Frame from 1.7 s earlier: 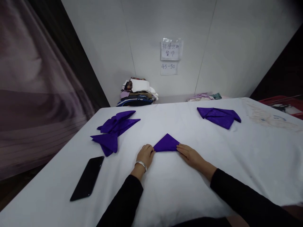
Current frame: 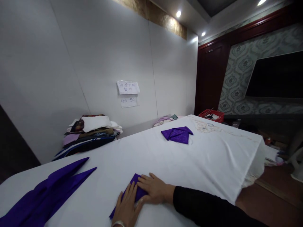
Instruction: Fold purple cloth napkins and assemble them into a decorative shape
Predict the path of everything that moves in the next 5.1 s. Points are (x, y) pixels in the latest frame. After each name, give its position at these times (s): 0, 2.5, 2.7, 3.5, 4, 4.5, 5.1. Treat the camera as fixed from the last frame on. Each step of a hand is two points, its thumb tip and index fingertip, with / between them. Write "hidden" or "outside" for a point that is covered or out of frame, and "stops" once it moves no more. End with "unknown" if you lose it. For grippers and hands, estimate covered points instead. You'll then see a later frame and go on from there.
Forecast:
purple cloth napkin: (135, 187) (136, 191) stops
right hand: (140, 204)/(137, 182) (149, 203)/(145, 181) (149, 202)/(145, 181) (151, 202)/(147, 183) stops

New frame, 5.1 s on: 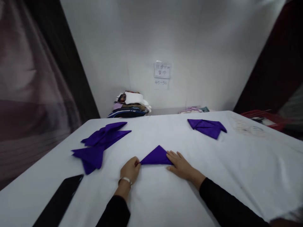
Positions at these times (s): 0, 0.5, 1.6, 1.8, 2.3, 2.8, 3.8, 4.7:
left hand: (138, 164)/(139, 165) (135, 163)/(139, 163) (159, 160)/(153, 149) (156, 161)/(154, 150) (158, 161)/(154, 149) (161, 160)/(153, 149) (159, 160)/(154, 149) (157, 160)/(153, 149)

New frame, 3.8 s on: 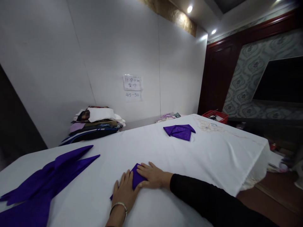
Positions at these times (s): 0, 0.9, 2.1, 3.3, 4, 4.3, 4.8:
purple cloth napkin: (137, 177) (135, 178) (134, 179) (129, 183) (130, 185) stops
left hand: (139, 183)/(132, 172) (137, 184)/(131, 171) (138, 185)/(131, 172) (117, 195)/(113, 185) (106, 199)/(106, 194) (116, 194)/(117, 194) (114, 201)/(119, 193)
right hand: (138, 188)/(135, 170) (128, 187)/(127, 169) (129, 189)/(128, 170) unknown

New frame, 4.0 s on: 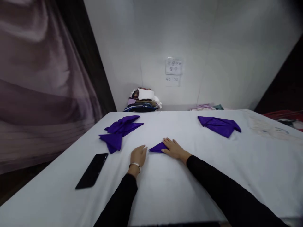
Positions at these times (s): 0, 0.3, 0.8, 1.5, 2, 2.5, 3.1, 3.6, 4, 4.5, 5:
purple cloth napkin: (161, 148) (161, 148) (160, 148) (160, 146) (168, 147) (169, 148) (171, 154) (170, 158) (170, 158) (171, 159) (172, 158)
left hand: (146, 148)/(146, 146) (151, 148)/(152, 149) (150, 152)/(153, 149) (155, 148)/(156, 143) (156, 150)/(156, 148) (157, 147)/(156, 145) (156, 151)/(163, 151) (150, 151)/(152, 148) (154, 153)/(154, 152) (154, 154)/(154, 157) (154, 152)/(154, 156)
right hand: (162, 150)/(162, 141) (162, 150)/(162, 141) (162, 151)/(162, 141) (162, 148)/(162, 138) (174, 150)/(173, 141) (174, 152)/(172, 149) (181, 151)/(176, 151) (184, 159)/(177, 155) (185, 159)/(178, 152) (184, 158)/(179, 151) (190, 147)/(187, 145)

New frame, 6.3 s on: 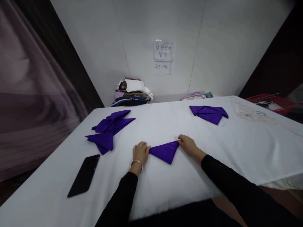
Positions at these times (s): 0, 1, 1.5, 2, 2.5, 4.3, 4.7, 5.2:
purple cloth napkin: (167, 152) (166, 152) (169, 149) (166, 150) (168, 149) (200, 123) stops
left hand: (149, 146)/(149, 151) (150, 144)/(149, 145) (173, 154)/(167, 143) (170, 154)/(165, 143) unknown
right hand: (179, 140)/(179, 141) (179, 141)/(180, 143) (181, 139)/(179, 140) (168, 152)/(165, 141) (173, 145)/(171, 142) (209, 127)/(212, 127) (209, 127)/(212, 127) (210, 125)/(214, 125)

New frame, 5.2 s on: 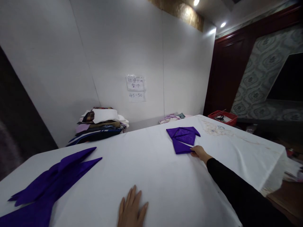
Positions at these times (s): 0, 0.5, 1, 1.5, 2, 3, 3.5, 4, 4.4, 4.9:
purple cloth napkin: (29, 215) (29, 215) (29, 215) (29, 215) (29, 215) (95, 198) (135, 191) (139, 192) (146, 179) (146, 184)
left hand: (144, 204)/(140, 192) (143, 204)/(140, 192) (143, 204)/(140, 192) (143, 205)/(141, 192) (102, 202)/(100, 195) (112, 198)/(115, 189) (147, 194)/(141, 178) (125, 187)/(130, 179) (139, 195)/(141, 185) (138, 195)/(136, 191)
right hand: (189, 148)/(192, 148) (189, 147)/(193, 147) (194, 152)/(193, 147) (188, 159)/(184, 154) (159, 197)/(151, 194) (156, 201)/(150, 196) (148, 196)/(146, 177) (155, 179)/(153, 175) (160, 166)/(156, 168) (166, 166)/(165, 159)

